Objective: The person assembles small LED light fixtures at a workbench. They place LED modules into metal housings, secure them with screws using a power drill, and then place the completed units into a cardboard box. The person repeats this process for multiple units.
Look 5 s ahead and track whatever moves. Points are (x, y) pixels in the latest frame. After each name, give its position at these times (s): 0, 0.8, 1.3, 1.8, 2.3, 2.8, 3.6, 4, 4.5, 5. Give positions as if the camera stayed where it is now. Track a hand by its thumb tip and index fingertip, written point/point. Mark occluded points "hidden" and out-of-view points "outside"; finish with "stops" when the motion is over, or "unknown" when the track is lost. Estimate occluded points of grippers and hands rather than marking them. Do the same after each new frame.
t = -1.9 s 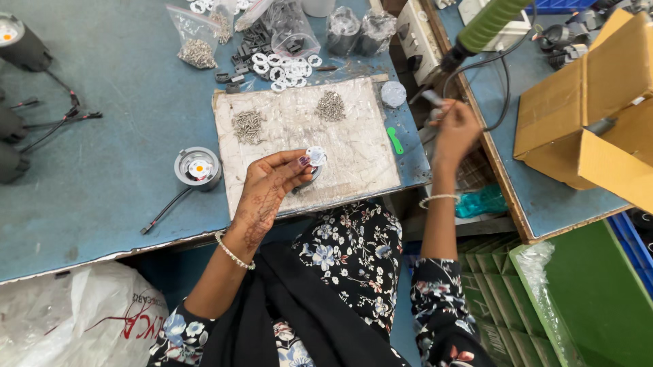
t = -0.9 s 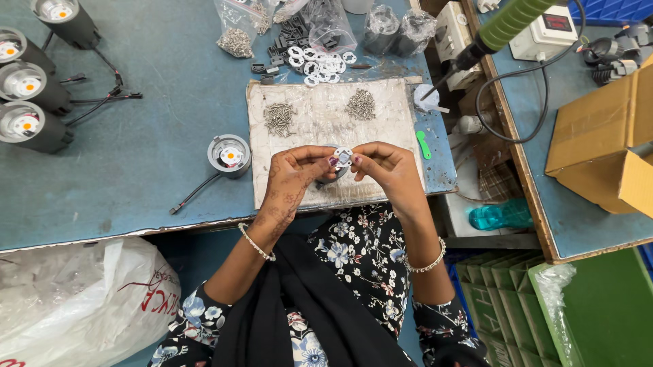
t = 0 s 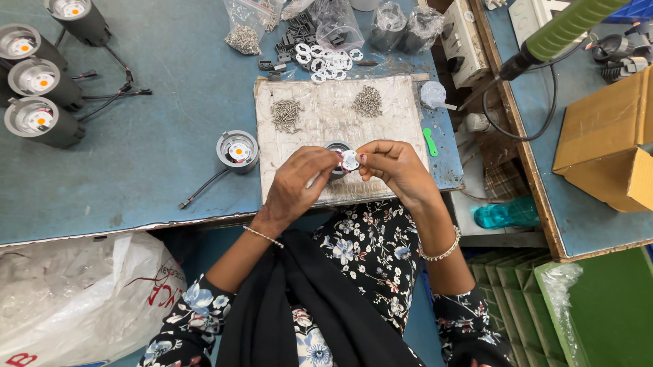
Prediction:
white round LED module: (350, 160) (343, 157) (337, 155) (344, 154) (344, 150) (362, 168) (335, 184) stops
gray cylindrical light housing with cable: (336, 161) (336, 161) (336, 161) (336, 161) (332, 166) (354, 174) (334, 188) stops
left hand: (332, 171)/(337, 158) (328, 162)/(329, 154) (319, 161)/(321, 156) (330, 162)/(331, 152) (339, 189)/(311, 130) (355, 199)/(330, 132) (334, 211)/(317, 179) (331, 217)/(329, 197) (329, 212)/(339, 191) (336, 216)/(338, 184)
right hand: (364, 157)/(357, 156) (353, 164)/(354, 152) (349, 160)/(349, 150) (356, 156)/(359, 150) (353, 153)/(354, 149) (373, 172)/(376, 163) (345, 185)/(345, 180) (344, 184)/(343, 183) (345, 182)/(349, 182) (334, 185)/(347, 175)

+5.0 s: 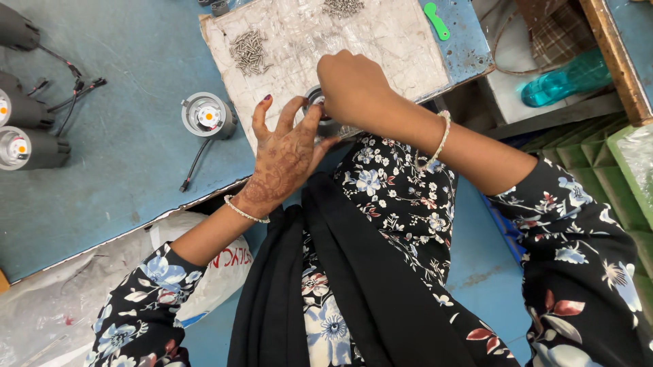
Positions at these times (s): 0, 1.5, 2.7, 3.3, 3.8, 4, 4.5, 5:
white round LED module: (319, 103) (323, 111) (320, 122) (324, 122) (314, 106) stops
left hand: (333, 139)/(318, 103) (316, 122)/(313, 103) (314, 137)/(313, 117) (317, 131)/(316, 111) (309, 114)/(305, 98) stops
right hand: (325, 103)/(336, 85) (323, 146)/(318, 89) (314, 149)/(326, 98) (312, 147)/(326, 93) (316, 139)/(305, 86) stops

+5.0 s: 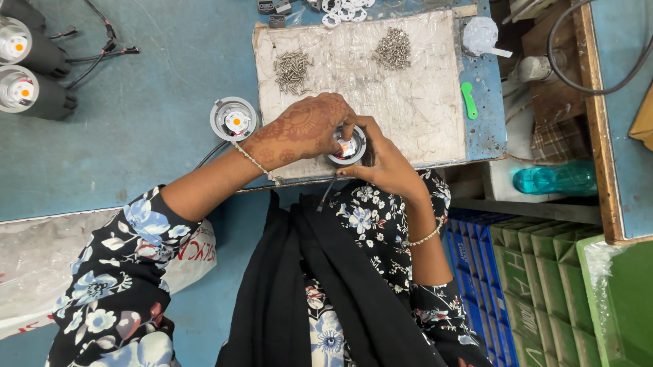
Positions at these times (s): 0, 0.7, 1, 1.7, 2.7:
left hand: (334, 153)/(338, 138) (337, 147)/(337, 135) (338, 148)/(337, 135) (338, 145)/(337, 131) (346, 144)/(344, 129)
right hand: (337, 176)/(344, 128) (356, 168)/(347, 115) (386, 72)/(385, 57) (374, 52)/(379, 48) (472, 48)/(469, 48)

